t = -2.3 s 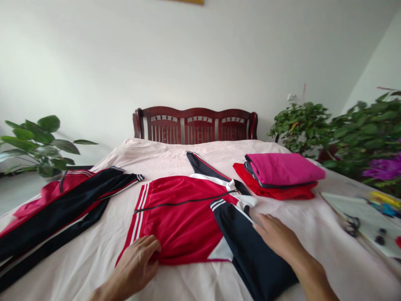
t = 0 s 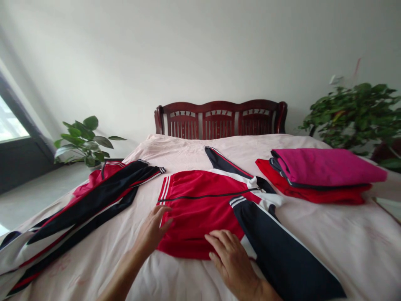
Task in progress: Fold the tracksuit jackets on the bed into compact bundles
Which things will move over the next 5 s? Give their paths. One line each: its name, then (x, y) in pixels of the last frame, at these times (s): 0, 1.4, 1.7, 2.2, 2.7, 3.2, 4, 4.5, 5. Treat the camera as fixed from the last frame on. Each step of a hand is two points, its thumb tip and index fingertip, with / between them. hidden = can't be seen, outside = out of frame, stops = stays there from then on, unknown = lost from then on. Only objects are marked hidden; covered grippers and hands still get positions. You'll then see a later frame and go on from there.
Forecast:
left hand: (170, 218)/(171, 211) (176, 183)/(177, 182) (173, 173)/(171, 174) (172, 173)/(170, 174) (181, 183)/(178, 177) (184, 200)/(181, 189) (180, 201)/(177, 192) unknown
right hand: (212, 253)/(204, 242) (203, 187)/(204, 180) unknown

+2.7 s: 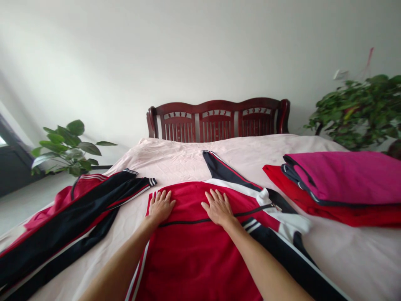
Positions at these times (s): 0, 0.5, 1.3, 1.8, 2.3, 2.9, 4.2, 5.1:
red and navy tracksuit jacket: (204, 232) (204, 232) (204, 232) (204, 232) (204, 232) (204, 232) (220, 260) (218, 221)
left hand: (175, 200)/(171, 192) (177, 225)/(174, 209) (171, 227)/(169, 213) unknown
right hand: (202, 202)/(206, 192) (204, 201)/(209, 192) (205, 240)/(208, 219) (210, 273)/(209, 244) (214, 210)/(216, 200) (226, 199)/(229, 189) (352, 190)/(343, 179) (235, 177)/(223, 162)

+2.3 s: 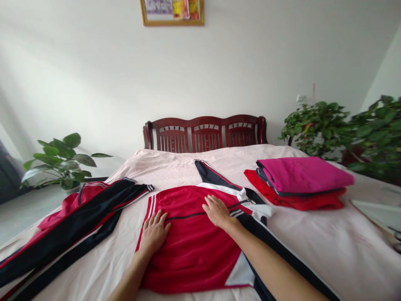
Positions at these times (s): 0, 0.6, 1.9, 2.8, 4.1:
red and navy tracksuit jacket: (195, 227) (195, 227) (204, 227) (203, 207) (202, 215)
left hand: (169, 222)/(166, 213) (168, 223)/(166, 214) (133, 281)/(143, 272) (168, 203)/(174, 201) (155, 217)/(151, 213)
right hand: (203, 205)/(205, 198) (213, 198)/(217, 190) (279, 177)/(278, 173) (215, 175)/(207, 165) (262, 207)/(256, 203)

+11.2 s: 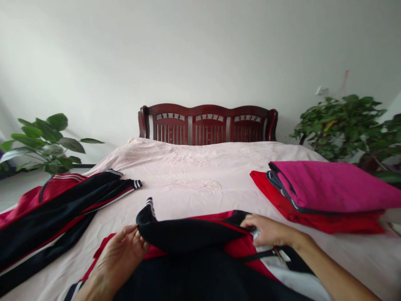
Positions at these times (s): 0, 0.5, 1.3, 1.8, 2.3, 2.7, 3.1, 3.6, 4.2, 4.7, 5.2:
red and navy tracksuit jacket: (200, 259) (199, 264) (196, 264) (194, 262) (192, 268) (194, 275) (192, 270) (187, 276) (188, 286) stops
left hand: (142, 226)/(143, 217) (138, 231)/(138, 236) (115, 240)/(113, 231) (120, 227)/(114, 226) (117, 230)/(115, 219) (123, 233)/(130, 220) (162, 268)/(173, 245) (157, 256)/(165, 239) (136, 254)/(142, 231) (136, 254)/(142, 232) (101, 254)/(104, 244)
right hand: (256, 241)/(240, 231) (240, 213)/(239, 215) (234, 206)/(235, 210) (237, 208)/(234, 205) (218, 253)/(211, 257) (235, 230)/(227, 228) (242, 206)/(240, 208) (234, 206)/(232, 198) (230, 217)/(235, 206) (219, 269)/(221, 240) (247, 270)/(238, 258)

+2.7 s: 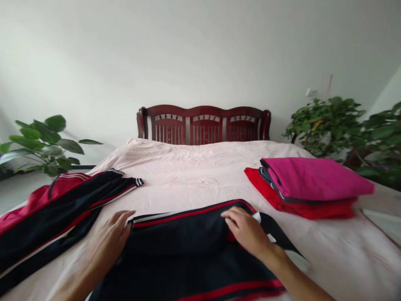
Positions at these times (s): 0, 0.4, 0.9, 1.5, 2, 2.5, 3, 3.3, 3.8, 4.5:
red and navy tracksuit jacket: (194, 255) (192, 254) (188, 256) (189, 262) (189, 262) (189, 262) (188, 257) (189, 259) (189, 260) (192, 251)
left hand: (130, 223)/(135, 212) (166, 252)/(175, 233) (161, 241)/(168, 228) (142, 241)/(146, 222) (142, 241)/(146, 223) (112, 240)/(112, 233) (121, 251)/(114, 238) (111, 265)/(107, 258) (102, 270)/(100, 264) (139, 256)/(144, 237)
right hand: (229, 217)/(222, 216) (236, 198)/(234, 201) (228, 198)/(227, 191) (225, 208)/(230, 199) (215, 250)/(217, 228) (239, 249)/(232, 241) (213, 244)/(217, 239) (216, 252)/(211, 248) (228, 250)/(222, 244) (203, 246)/(205, 224)

